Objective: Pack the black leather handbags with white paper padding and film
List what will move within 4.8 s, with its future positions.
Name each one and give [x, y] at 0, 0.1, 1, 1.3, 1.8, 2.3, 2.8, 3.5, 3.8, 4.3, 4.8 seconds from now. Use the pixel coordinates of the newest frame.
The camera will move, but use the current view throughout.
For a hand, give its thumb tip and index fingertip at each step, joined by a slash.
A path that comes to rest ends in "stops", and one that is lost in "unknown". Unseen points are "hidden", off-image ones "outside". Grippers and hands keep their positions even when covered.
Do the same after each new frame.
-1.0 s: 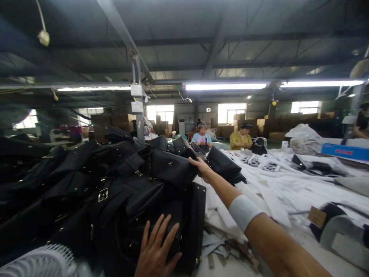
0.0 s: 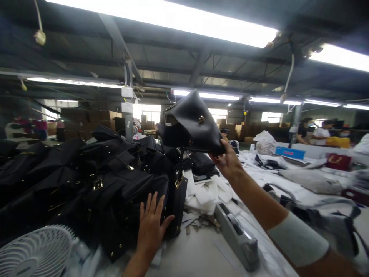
black leather handbag with gold clasp: [192, 127] [198, 133] outside outside outside outside [192, 275] outside stops
left hand: [170, 214]/[166, 196] [182, 217]/[173, 195] unknown
right hand: [220, 139]/[217, 141] [225, 152]/[221, 151] outside outside outside/[207, 272] outside outside/[199, 275] outside outside outside outside

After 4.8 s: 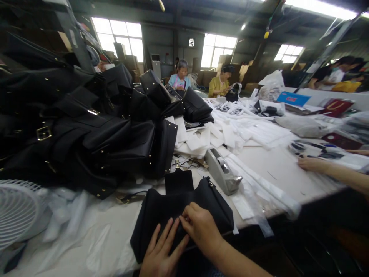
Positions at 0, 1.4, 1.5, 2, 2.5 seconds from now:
left hand: [178, 249]/[190, 234] [183, 256]/[188, 237] stops
right hand: [184, 217]/[184, 220] [182, 216]/[182, 212] [181, 217]/[183, 215] [180, 219]/[188, 222] [181, 216]/[186, 219]

